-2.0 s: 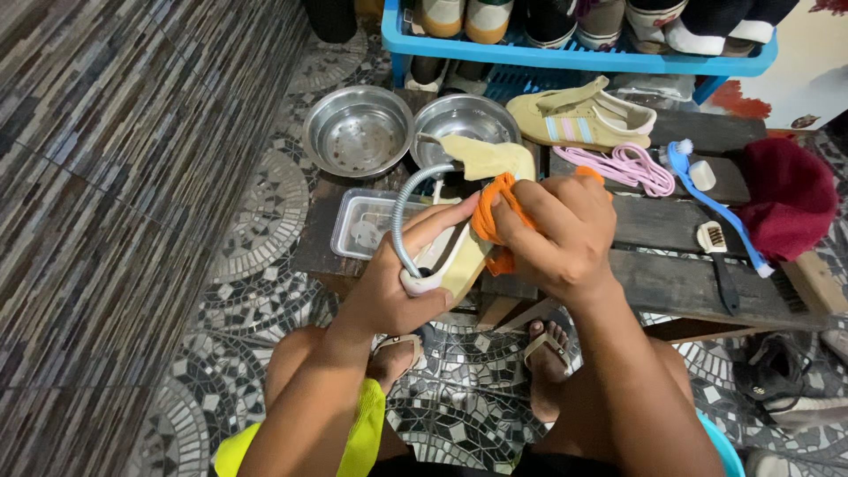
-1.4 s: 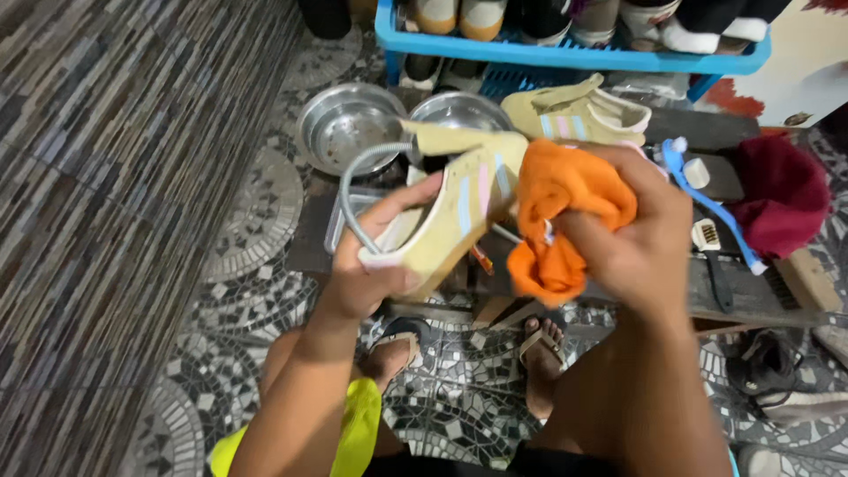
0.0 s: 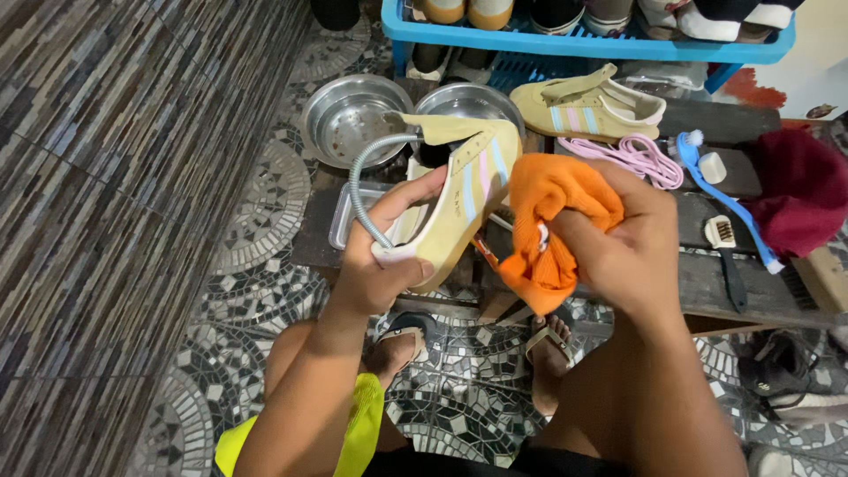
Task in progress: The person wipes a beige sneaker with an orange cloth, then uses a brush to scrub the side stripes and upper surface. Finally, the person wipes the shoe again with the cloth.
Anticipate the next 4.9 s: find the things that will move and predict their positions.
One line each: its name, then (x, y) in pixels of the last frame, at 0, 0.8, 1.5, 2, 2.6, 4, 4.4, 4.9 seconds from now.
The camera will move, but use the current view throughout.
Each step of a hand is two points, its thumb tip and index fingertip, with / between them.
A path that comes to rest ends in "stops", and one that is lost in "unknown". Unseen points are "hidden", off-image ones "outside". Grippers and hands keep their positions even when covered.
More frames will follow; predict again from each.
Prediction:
beige sneaker with pastel stripes: (456, 201) (457, 213) (461, 202) (453, 216) (456, 209) (462, 240) (470, 211) (461, 212)
orange cloth: (554, 225) (473, 221) (472, 251) (507, 225) (481, 239) (500, 213) (576, 239) (493, 229)
left hand: (438, 274)/(448, 172) (435, 282)/(456, 195) (439, 286)/(465, 206) (423, 284)/(445, 186) (439, 287)/(456, 195) (447, 293)/(472, 198) (436, 282)/(456, 189) (441, 293)/(477, 202)
right hand: (553, 213)/(551, 185) (480, 209)/(461, 221) (475, 237)/(473, 214) (510, 215)/(502, 198) (494, 229)/(476, 207) (497, 237)/(491, 220) (588, 214)/(576, 203) (519, 215)/(501, 199)

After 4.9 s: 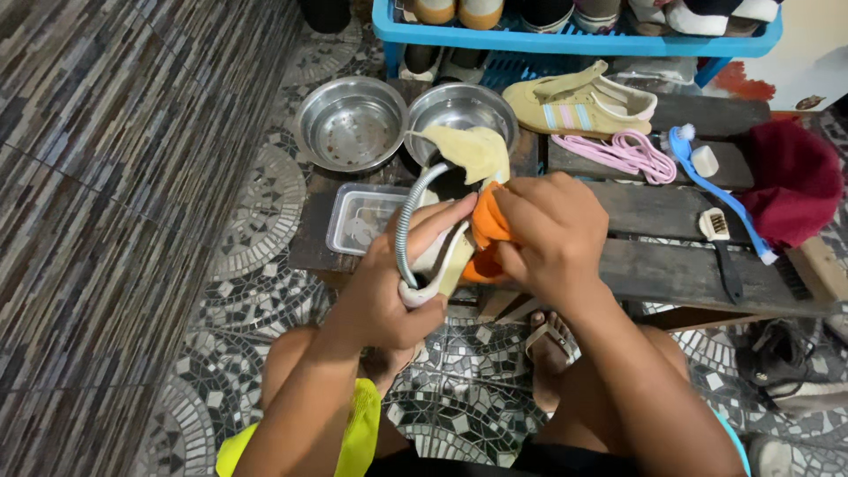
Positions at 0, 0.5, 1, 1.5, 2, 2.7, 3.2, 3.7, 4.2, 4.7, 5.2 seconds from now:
beige sneaker with pastel stripes: (457, 212) (456, 223) (449, 256) (443, 220) (444, 241) (448, 237) (450, 238) (454, 235) (438, 209) (465, 193) (461, 193)
orange cloth: (489, 228) (492, 209) (483, 207) (623, 332) (622, 445) (625, 476) (594, 420) (576, 419) stops
left hand: (439, 294)/(472, 202) (437, 298)/(468, 203) (417, 308)/(452, 223) (368, 273)/(416, 184) (341, 295)/(413, 201) (349, 289)/(420, 196) (349, 290)/(419, 198) (353, 274)/(421, 182) (363, 250)/(368, 148) (460, 202)/(364, 171) (407, 205)/(355, 174)
right hand: (515, 214)/(496, 198) (496, 215)/(491, 214) (469, 241)/(472, 245) (655, 303)/(612, 243) (631, 442)/(600, 398) (641, 393)/(594, 359) (684, 432)/(661, 376) (656, 381)/(656, 316) (491, 198)/(513, 144) (511, 199)/(573, 149) (506, 200)/(565, 155)

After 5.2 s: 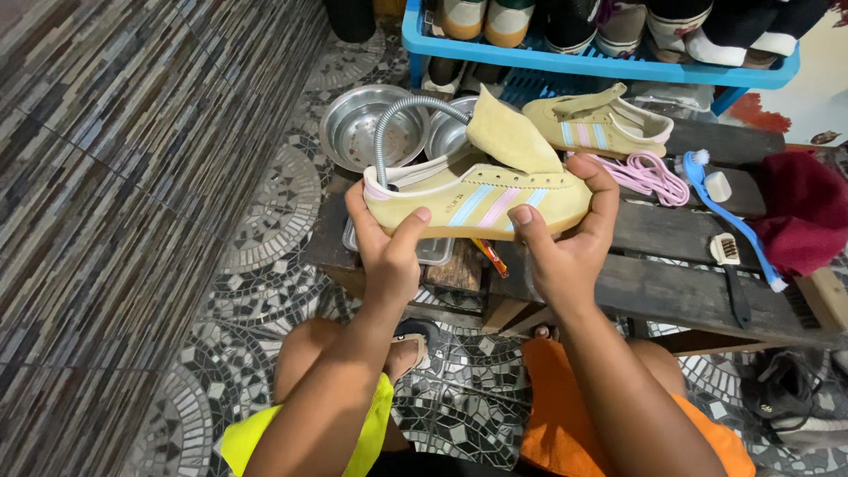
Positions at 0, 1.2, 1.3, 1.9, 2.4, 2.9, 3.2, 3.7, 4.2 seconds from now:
beige sneaker with pastel stripes: (480, 199) (488, 193) (491, 191) (459, 196) stops
left hand: (427, 208)/(378, 175) (413, 203)/(386, 174) (407, 206)/(395, 168) (397, 241)/(406, 190) (438, 251)/(423, 221) (434, 246)/(415, 230) (429, 242)/(413, 226) stops
right hand: (523, 209)/(583, 169) (550, 197)/(597, 161) (549, 192)/(594, 157) (581, 168)/(583, 185) (529, 226)/(496, 186) (514, 222)/(482, 190) (504, 239)/(467, 206) (503, 225)/(471, 191) (488, 259)/(448, 209)

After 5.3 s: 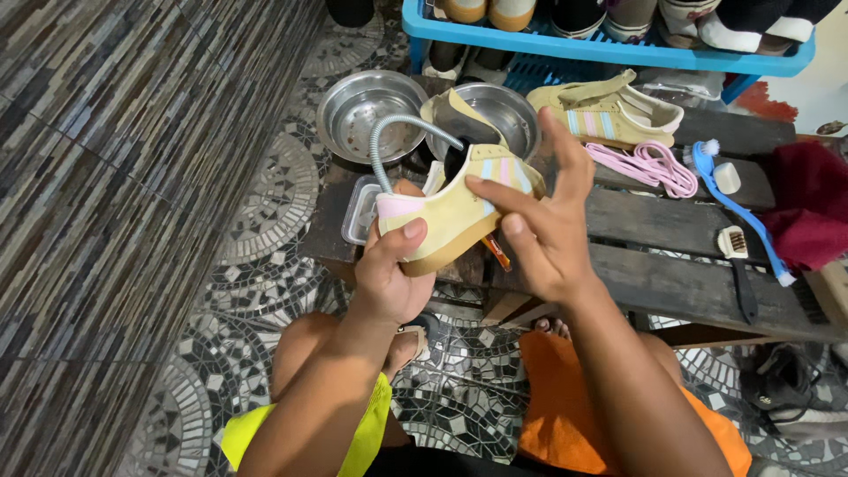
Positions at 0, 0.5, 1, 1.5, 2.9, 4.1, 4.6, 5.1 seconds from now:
beige sneaker with pastel stripes: (460, 197) (461, 199) (461, 197) (462, 198) (500, 198) (513, 226) (501, 228) (496, 236)
left hand: (415, 228)/(424, 208) (419, 226)/(423, 211) (417, 223)/(419, 213) (419, 227)/(422, 216) (412, 187)/(414, 172) (441, 206)/(442, 209) (475, 229)/(490, 200) (465, 222)/(477, 212)
right hand: (511, 217)/(472, 185) (524, 198)/(488, 159) (501, 254)/(457, 214) (526, 198)/(489, 163) (572, 178)/(589, 127) (626, 166)/(595, 150) (609, 177)/(581, 164) (608, 180)/(573, 170)

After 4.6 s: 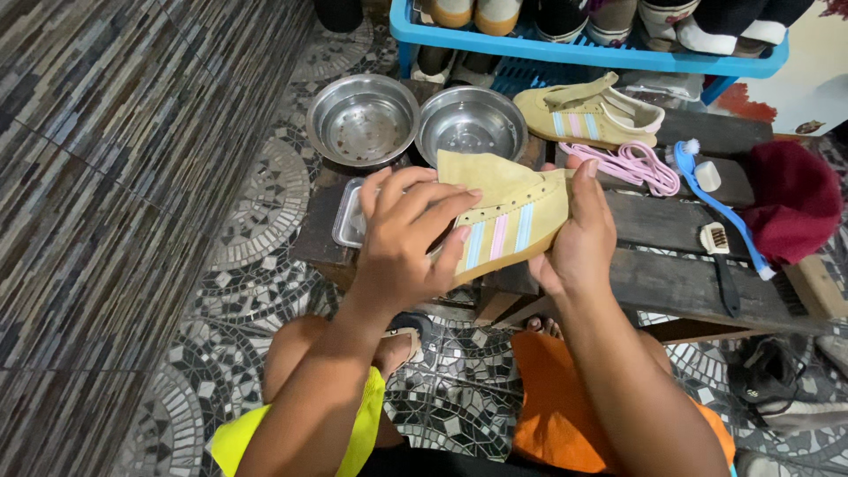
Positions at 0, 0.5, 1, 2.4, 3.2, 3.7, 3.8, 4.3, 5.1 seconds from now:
beige sneaker with pastel stripes: (490, 228) (485, 235) (481, 236) (391, 180) (369, 174) (382, 172) (383, 171) (385, 172) (390, 175)
wooden scrub brush: hidden hidden hidden (532, 167) (476, 116) (477, 118) (477, 119) (476, 115) (489, 94)
left hand: (464, 228)/(479, 200) (455, 222)/(466, 212) (459, 230)/(452, 235) (356, 176)/(358, 185) (335, 175)/(337, 187) (347, 170)/(352, 183) (346, 169)/(353, 182) (350, 170)/(353, 182) (358, 173)/(358, 184)
right hand: (593, 176)/(567, 164) (592, 179)/(560, 170) (586, 172)/(560, 166) (535, 187)/(543, 162) (479, 126)/(486, 106) (483, 128)/(484, 109) (482, 129)/(484, 110) (483, 129)/(486, 110) (493, 91)/(495, 92)

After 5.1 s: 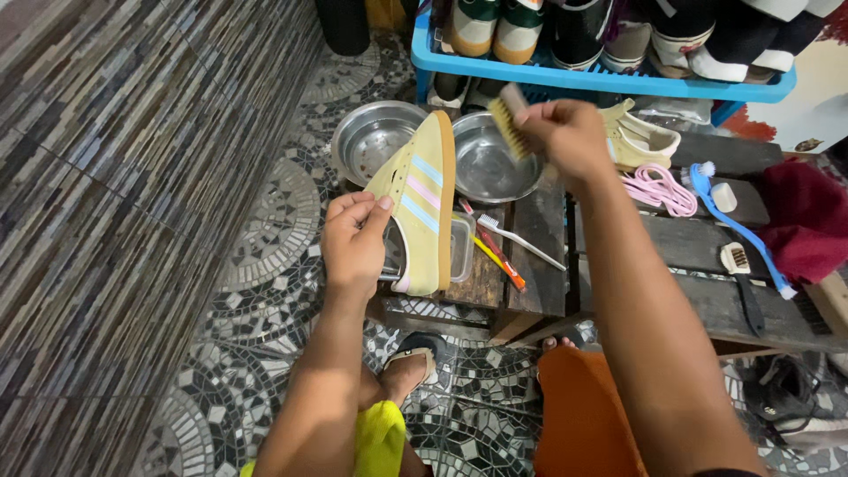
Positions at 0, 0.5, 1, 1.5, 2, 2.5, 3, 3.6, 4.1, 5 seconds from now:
beige sneaker with pastel stripes: (417, 201) (421, 205) (429, 209) (431, 212) (435, 216) (435, 216) (444, 226) (463, 246) (460, 237) (464, 257)
wooden scrub brush: (513, 122) (519, 123) (541, 108) (523, 111) (511, 139) (538, 124) (551, 125) (498, 213) (497, 200) (488, 205)
left hand: (388, 200)/(386, 209) (389, 201)/(388, 210) (396, 205)/(398, 210) (402, 207)/(399, 217) (406, 209)/(402, 217) (402, 206)/(406, 215) (419, 218)/(415, 227) (446, 232)/(446, 238) (441, 230)/(444, 233) (446, 235)/(448, 234)
right hand: (518, 120)/(519, 120) (518, 122)/(521, 129) (557, 101)/(536, 101) (527, 105)/(520, 116) (516, 135)/(519, 147) (550, 126)/(541, 118) (558, 151)/(564, 90) (501, 254)/(503, 209) (490, 240)/(483, 211) (476, 258)/(468, 234)

